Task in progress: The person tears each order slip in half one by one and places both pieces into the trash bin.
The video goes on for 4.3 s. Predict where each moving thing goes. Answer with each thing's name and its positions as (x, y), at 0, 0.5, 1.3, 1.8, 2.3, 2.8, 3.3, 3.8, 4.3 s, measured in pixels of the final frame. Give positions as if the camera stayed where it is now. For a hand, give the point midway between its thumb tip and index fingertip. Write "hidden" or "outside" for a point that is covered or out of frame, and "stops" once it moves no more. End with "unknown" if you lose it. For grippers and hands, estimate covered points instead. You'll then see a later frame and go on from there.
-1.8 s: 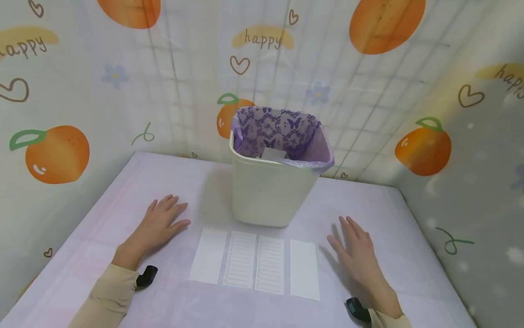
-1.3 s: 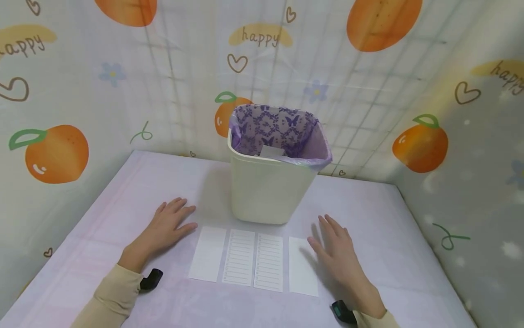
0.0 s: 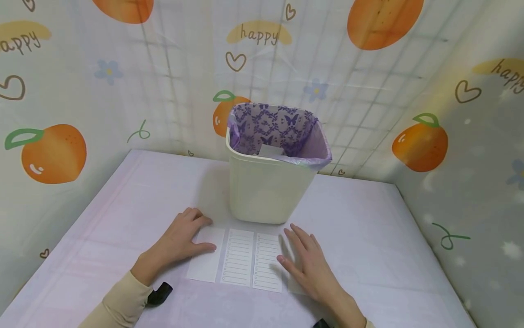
plain white order slip: (206, 255) (206, 255) (206, 255) (204, 237) (207, 229) (229, 229) (253, 249) (262, 256) (266, 260)
left hand: (232, 232) (231, 236) (227, 231) (218, 215) (217, 210) (234, 219) (255, 237) (264, 246) (266, 255)

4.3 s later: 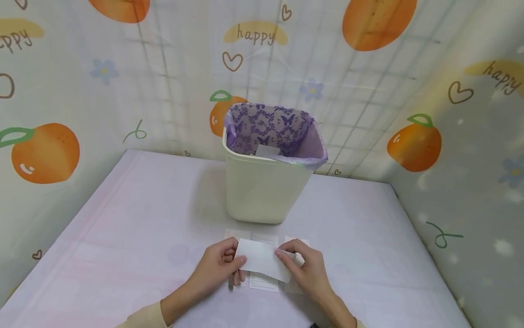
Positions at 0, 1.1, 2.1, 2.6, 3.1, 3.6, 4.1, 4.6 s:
plain white order slip: (263, 260) (258, 277) (257, 278) (257, 279) (257, 279) (257, 272) (258, 249) (261, 236)
left hand: (262, 255) (268, 259) (270, 261) (271, 262) (272, 263) (272, 254) (274, 234) (278, 221)
right hand: (293, 250) (285, 262) (282, 262) (279, 264) (279, 264) (279, 256) (280, 237) (285, 224)

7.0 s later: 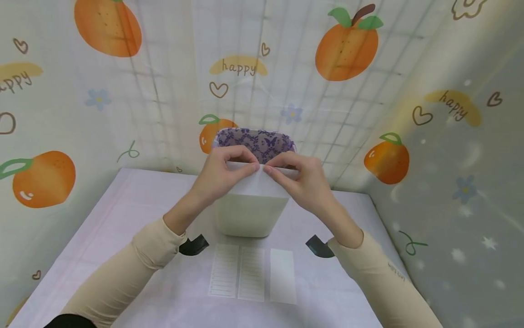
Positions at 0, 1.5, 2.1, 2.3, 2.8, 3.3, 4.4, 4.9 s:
plain white order slip: (259, 180) (257, 133) (258, 131) (259, 130) (260, 127) (247, 143) hidden hidden
left hand: (275, 166) (274, 120) (275, 117) (275, 119) (275, 128) (275, 133) (250, 119) (228, 118)
right hand: (282, 170) (280, 120) (282, 118) (281, 117) (282, 113) (290, 104) (319, 117) (331, 134)

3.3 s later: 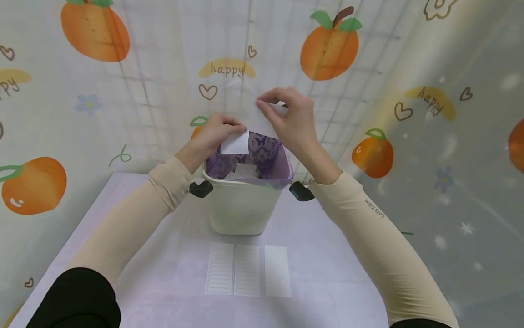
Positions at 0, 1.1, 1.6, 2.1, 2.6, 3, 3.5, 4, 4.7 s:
left hand: (264, 132) (240, 119) (218, 119) (208, 130) (209, 147) (209, 159) (211, 170) (214, 183) (219, 207)
right hand: (276, 103) (304, 115) (317, 131) (324, 146) (323, 162) (323, 173) (321, 184) (316, 200) (315, 215)

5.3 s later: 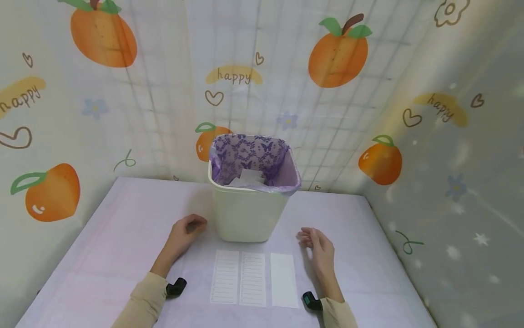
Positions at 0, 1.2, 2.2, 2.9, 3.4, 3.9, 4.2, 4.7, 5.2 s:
lined white order slip: (225, 277) (225, 277) (225, 277) (225, 278) (226, 277) (230, 268) (232, 261) (240, 262) (235, 274)
left hand: (225, 221) (237, 239) (242, 253) (242, 256) (242, 254) (241, 249) (240, 245) (244, 246) (252, 252)
right hand: (322, 226) (318, 229) (317, 228) (317, 228) (318, 228) (295, 240) (276, 245) (265, 253) (261, 263)

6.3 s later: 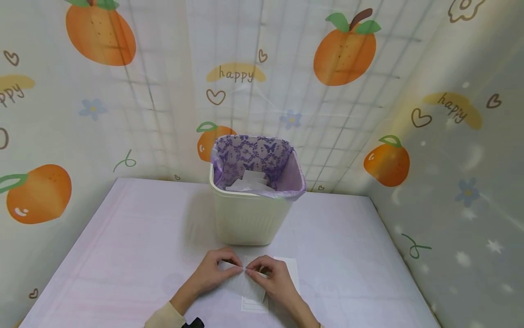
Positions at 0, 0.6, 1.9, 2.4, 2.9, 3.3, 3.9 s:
lined white order slip: (242, 282) (242, 281) (245, 271) (246, 261) (249, 253) (251, 247) (255, 237)
left hand: (259, 264) (260, 263) (263, 252) (265, 244) (267, 235) (269, 229) (272, 221)
right hand: (264, 265) (264, 263) (266, 253) (268, 244) (270, 236) (273, 232) (278, 223)

